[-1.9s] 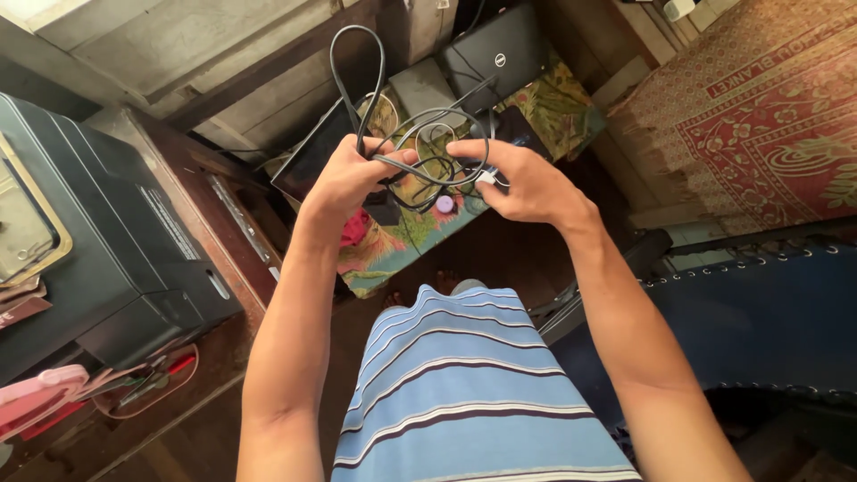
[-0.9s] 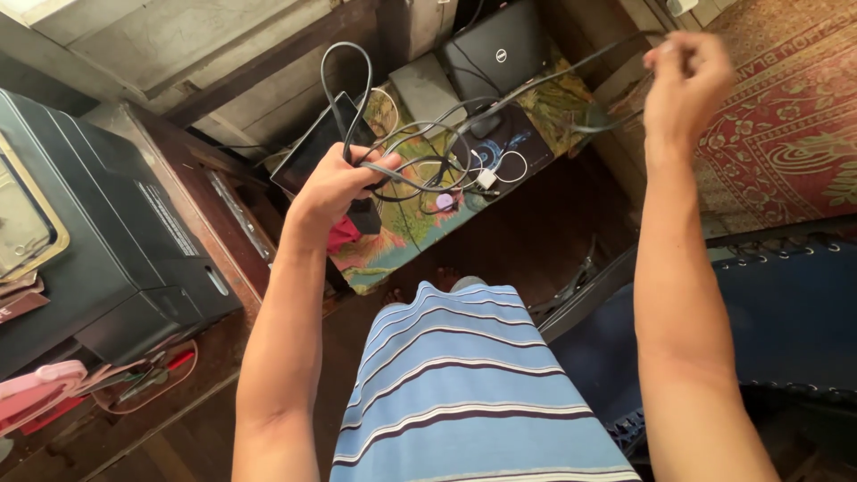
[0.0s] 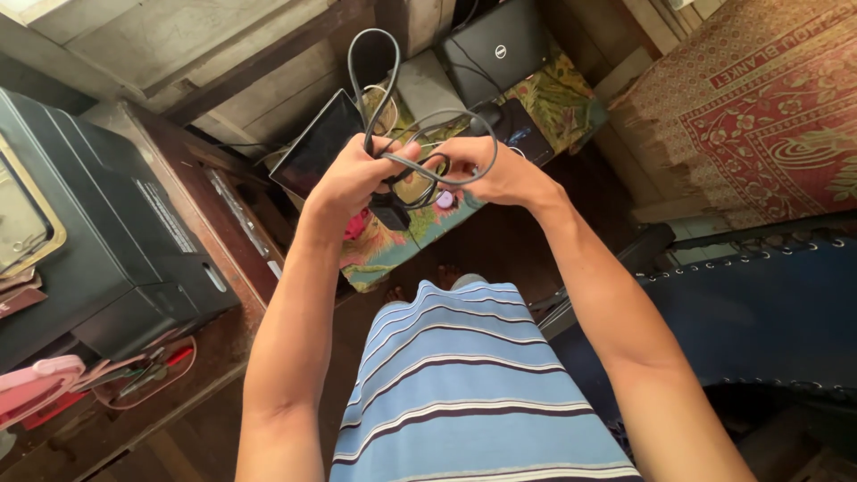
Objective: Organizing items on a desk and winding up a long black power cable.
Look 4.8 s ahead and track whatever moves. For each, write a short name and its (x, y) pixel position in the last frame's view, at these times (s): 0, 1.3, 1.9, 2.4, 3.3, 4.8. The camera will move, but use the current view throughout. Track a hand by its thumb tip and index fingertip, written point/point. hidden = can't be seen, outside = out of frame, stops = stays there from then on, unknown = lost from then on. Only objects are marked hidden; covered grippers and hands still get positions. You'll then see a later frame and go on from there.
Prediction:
long black power cable with adapter: (394, 150) (377, 147) (390, 135) (393, 136) (376, 141) (390, 145)
left hand: (416, 153)/(404, 174) (372, 133)/(360, 171) (400, 119)/(395, 151) (398, 126)/(399, 151) (383, 128)/(365, 169) (404, 132)/(387, 166)
right hand: (450, 181)/(431, 165) (664, 71)/(658, 69) (520, 132)/(514, 117) (454, 175)/(419, 144) (576, 100)/(573, 101) (510, 143)/(502, 139)

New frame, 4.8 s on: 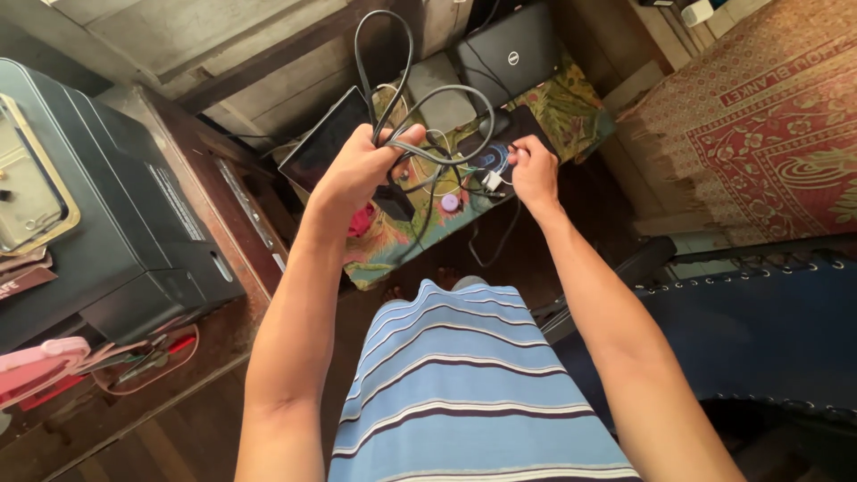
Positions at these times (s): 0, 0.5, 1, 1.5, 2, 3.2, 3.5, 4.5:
long black power cable with adapter: (404, 145) (405, 141) (412, 142) (399, 147) (403, 152) (428, 161) (359, 122) (409, 142)
left hand: (422, 131)/(404, 164) (422, 125)/(408, 154) (428, 130)/(423, 156) (412, 130)/(396, 168) (423, 136)/(412, 175) (445, 169)/(417, 177) (353, 97)/(381, 143) (395, 128)/(392, 172)
right hand: (523, 149)/(515, 144) (492, 175)/(488, 153) (459, 182)/(439, 179) (519, 116)/(515, 115) (463, 154)/(458, 136) (446, 155)/(436, 147) (501, 118)/(503, 130) (502, 91)/(525, 132)

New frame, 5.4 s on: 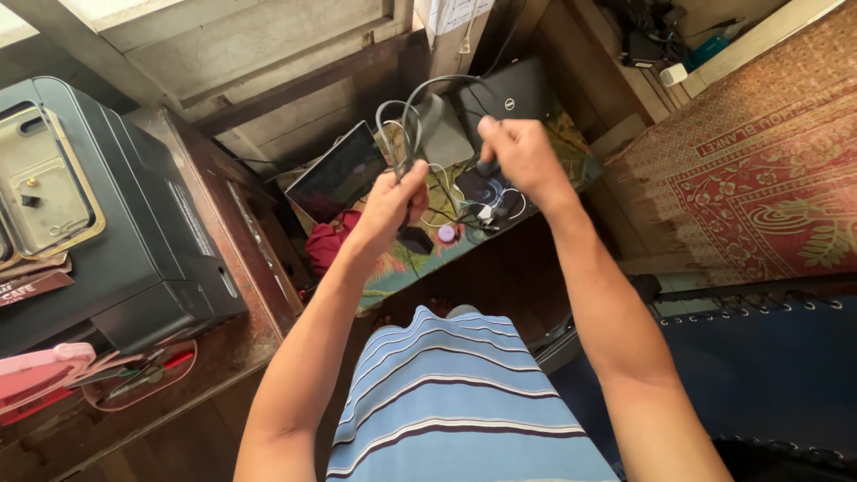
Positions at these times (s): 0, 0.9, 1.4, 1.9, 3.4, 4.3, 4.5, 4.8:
long black power cable with adapter: (412, 150) (408, 157) (423, 167) (451, 154) (371, 137) (440, 157) (446, 160) (444, 164)
left hand: (423, 168)/(423, 204) (427, 161)/(431, 175) (441, 166)/(438, 176) (447, 197)/(442, 191) (412, 135)/(389, 161) (467, 204)/(450, 151) (468, 195)/(441, 158) (458, 198)/(451, 202)
right hand: (484, 123)/(488, 159) (433, 211)/(416, 173) (424, 231)/(421, 108) (424, 165)/(441, 119) (433, 254)/(423, 243) (511, 163)/(488, 106) (482, 185)/(469, 94) (477, 143)/(461, 104)

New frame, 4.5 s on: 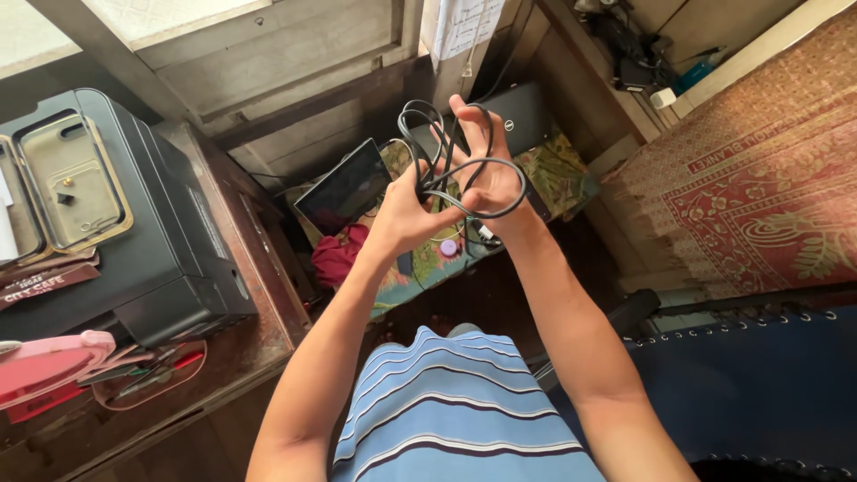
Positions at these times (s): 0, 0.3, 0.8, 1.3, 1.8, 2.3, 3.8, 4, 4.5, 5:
long black power cable with adapter: (445, 174) (443, 178) (444, 171) (467, 171) (474, 174) (478, 174) (357, 114) (357, 126) (444, 154) (468, 165)
left hand: (466, 209)/(440, 172) (457, 211)/(450, 215) (456, 186)/(440, 218) (464, 212)/(461, 207) (464, 219)/(466, 223) (468, 213)/(472, 215) (383, 117)/(399, 149) (377, 134)/(389, 160) (438, 166)/(442, 171) (479, 219)/(468, 217)
right hand: (479, 198)/(467, 111) (474, 158)/(459, 121) (465, 196)/(482, 108) (445, 182)/(453, 125) (478, 130)/(480, 150) (483, 126)/(461, 135) (463, 240)/(475, 241) (517, 227)/(523, 233) (544, 176)/(525, 127) (464, 191)/(509, 110)

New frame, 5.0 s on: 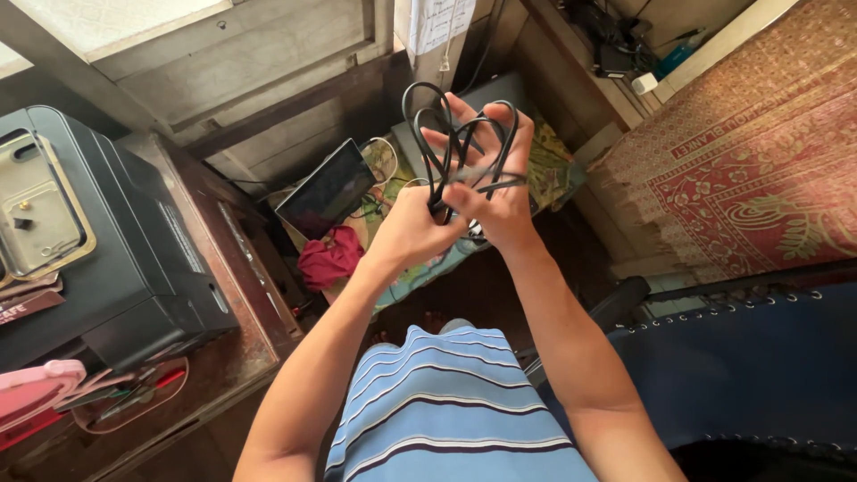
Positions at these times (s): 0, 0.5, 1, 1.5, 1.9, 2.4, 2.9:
long black power cable with adapter: (453, 166) (467, 173) (469, 196) (458, 193) (458, 195) (462, 198) (449, 192)
left hand: (467, 219)/(456, 217) (473, 215)/(450, 231) (469, 249)/(462, 241) (469, 227)/(452, 250) (469, 223)/(450, 250) (468, 229)/(449, 254) (455, 213)/(446, 237)
right hand: (449, 192)/(490, 109) (460, 150)/(484, 105) (505, 118)/(511, 124) (537, 135)/(512, 146) (504, 154)/(496, 167) (518, 144)/(495, 159) (472, 224)/(452, 150)

